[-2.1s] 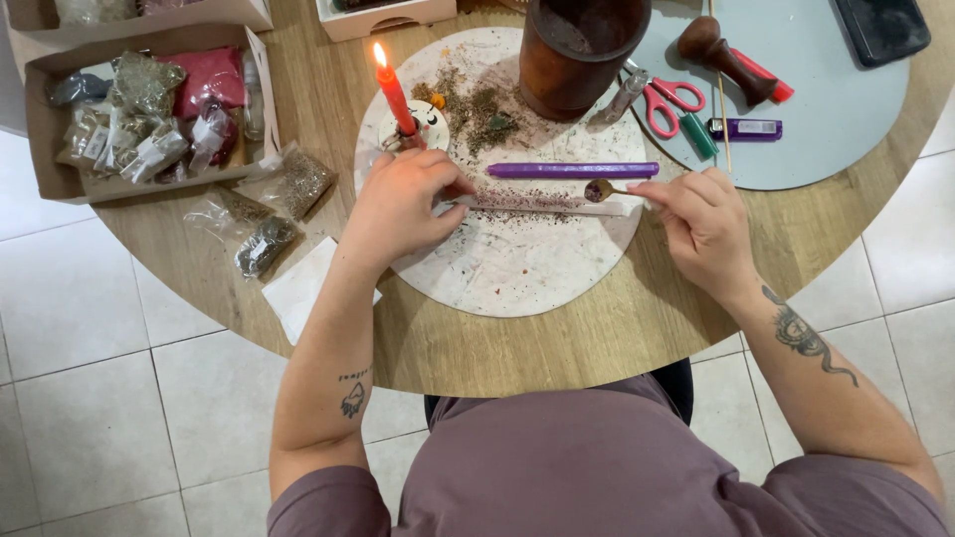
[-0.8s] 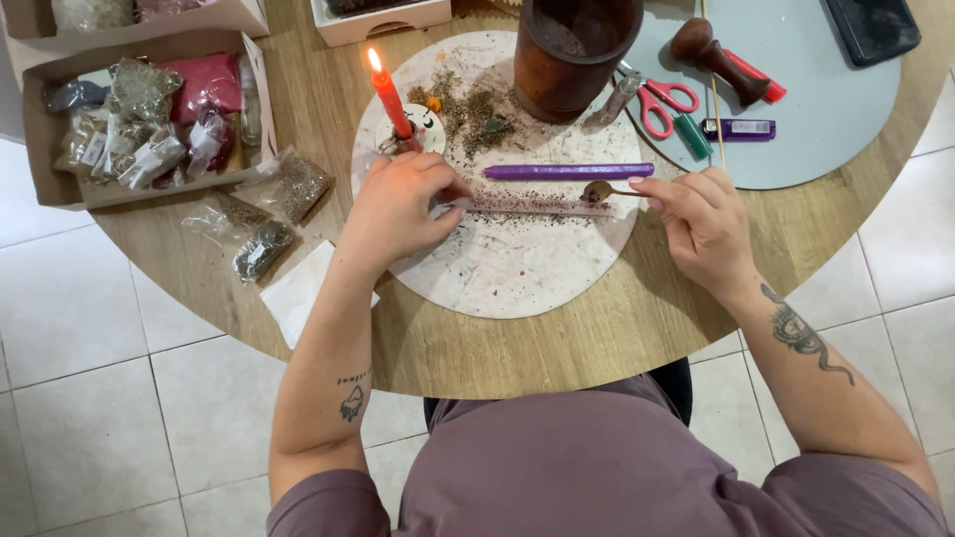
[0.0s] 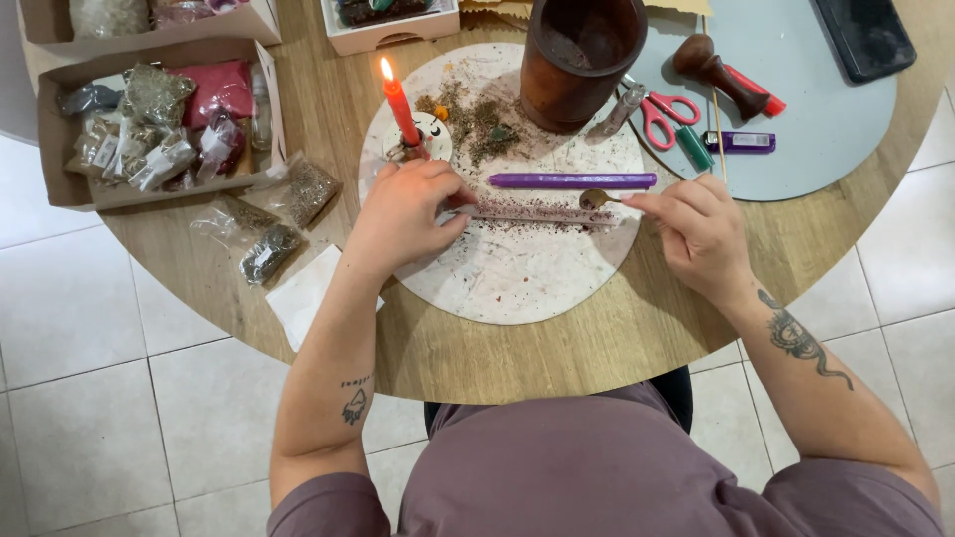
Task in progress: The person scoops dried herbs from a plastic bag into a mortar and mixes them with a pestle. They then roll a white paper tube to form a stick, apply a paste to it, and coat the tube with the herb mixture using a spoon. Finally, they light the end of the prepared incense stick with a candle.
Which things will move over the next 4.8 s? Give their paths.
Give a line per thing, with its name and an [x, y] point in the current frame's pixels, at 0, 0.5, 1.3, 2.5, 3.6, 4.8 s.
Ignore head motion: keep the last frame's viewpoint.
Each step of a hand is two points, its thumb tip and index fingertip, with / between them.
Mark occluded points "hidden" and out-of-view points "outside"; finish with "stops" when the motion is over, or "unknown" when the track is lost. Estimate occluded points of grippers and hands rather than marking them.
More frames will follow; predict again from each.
small gold spoon with white handle: [619, 200] [621, 201] [604, 10] [607, 186] [563, 192] [609, 194]
right hand: [649, 203]/[633, 198] [649, 204]/[632, 192] outside/[625, 3] [631, 179]/[617, 178] [586, 185]/[565, 183] [631, 193]/[610, 188]

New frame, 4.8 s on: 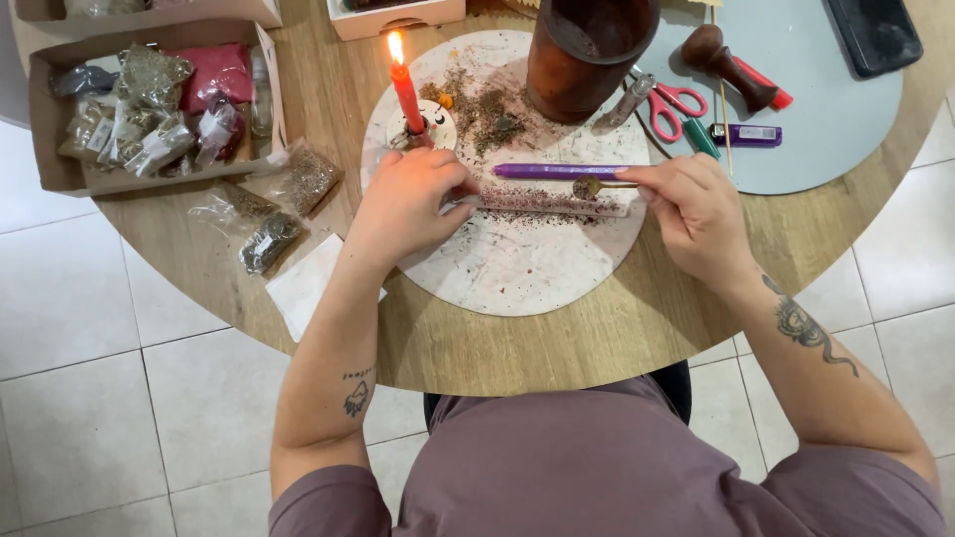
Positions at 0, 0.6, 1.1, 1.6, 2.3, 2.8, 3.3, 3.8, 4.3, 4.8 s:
small gold spoon with white handle: [616, 185] [645, 192] [665, 195] [665, 195] [513, 183] [511, 180] [596, 97] [627, 25] stops
purple candle: [576, 172] [576, 172] [576, 172] [576, 172] [576, 172] [576, 172] [576, 172] [576, 172] [541, 127] [477, 89]
right hand: [639, 184]/[619, 179] [672, 192]/[653, 189] [692, 195]/[675, 190] [692, 196]/[674, 191] [540, 177]/[516, 172] [537, 178]/[509, 176] [628, 105]/[608, 92] [584, 132]/[601, 127] [560, 144]/[563, 122] [506, 111]/[503, 87]

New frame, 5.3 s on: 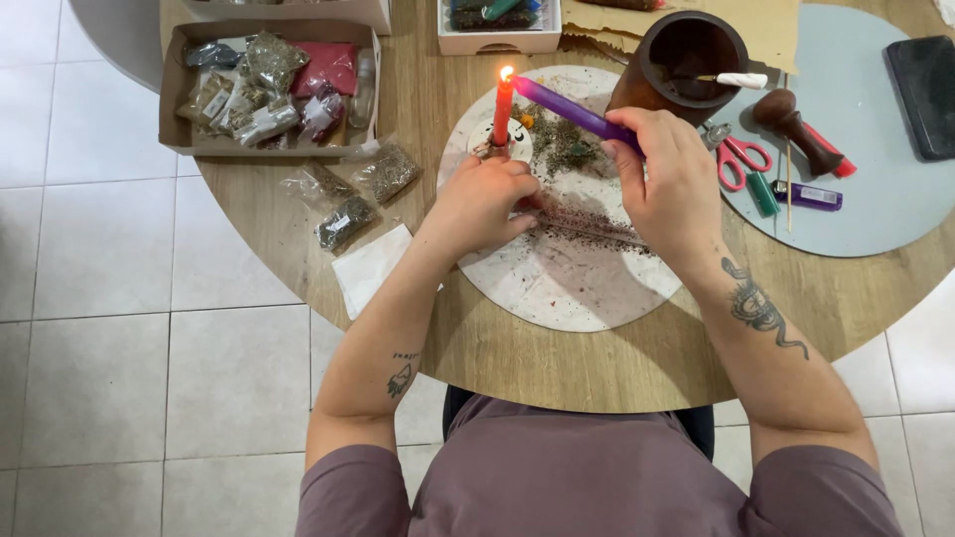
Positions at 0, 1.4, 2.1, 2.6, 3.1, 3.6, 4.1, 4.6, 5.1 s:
purple candle: [586, 118] [673, 137] [744, 146] [737, 152] [743, 167] [723, 156] [721, 155] [716, 159] [729, 152]
right hand: [605, 139]/[608, 117] [667, 178]/[678, 151] [726, 169]/[735, 145] [708, 169]/[727, 143] [714, 189]/[726, 170] [694, 176]/[704, 156] [694, 176]/[708, 153] [688, 181]/[708, 156] [700, 173]/[719, 148]

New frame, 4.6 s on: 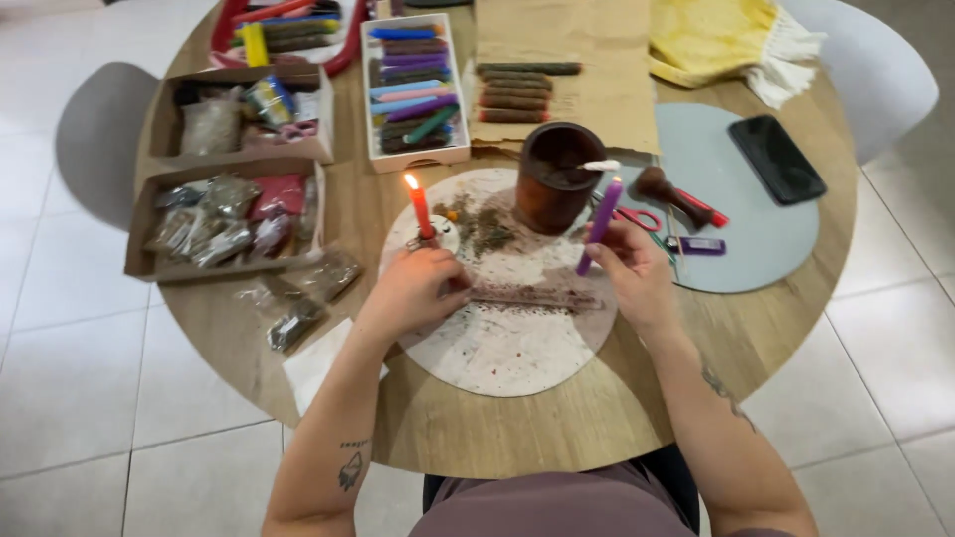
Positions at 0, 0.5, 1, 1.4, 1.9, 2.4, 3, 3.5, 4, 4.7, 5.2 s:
purple candle: [600, 227] [604, 221] [604, 222] [621, 218] [669, 302] [669, 303] [667, 295] stops
right hand: [581, 247]/[593, 225] [584, 240]/[594, 219] [586, 240]/[595, 220] [604, 240]/[612, 218] [674, 316]/[677, 293] [684, 305]/[676, 295] [684, 294]/[679, 283] stops

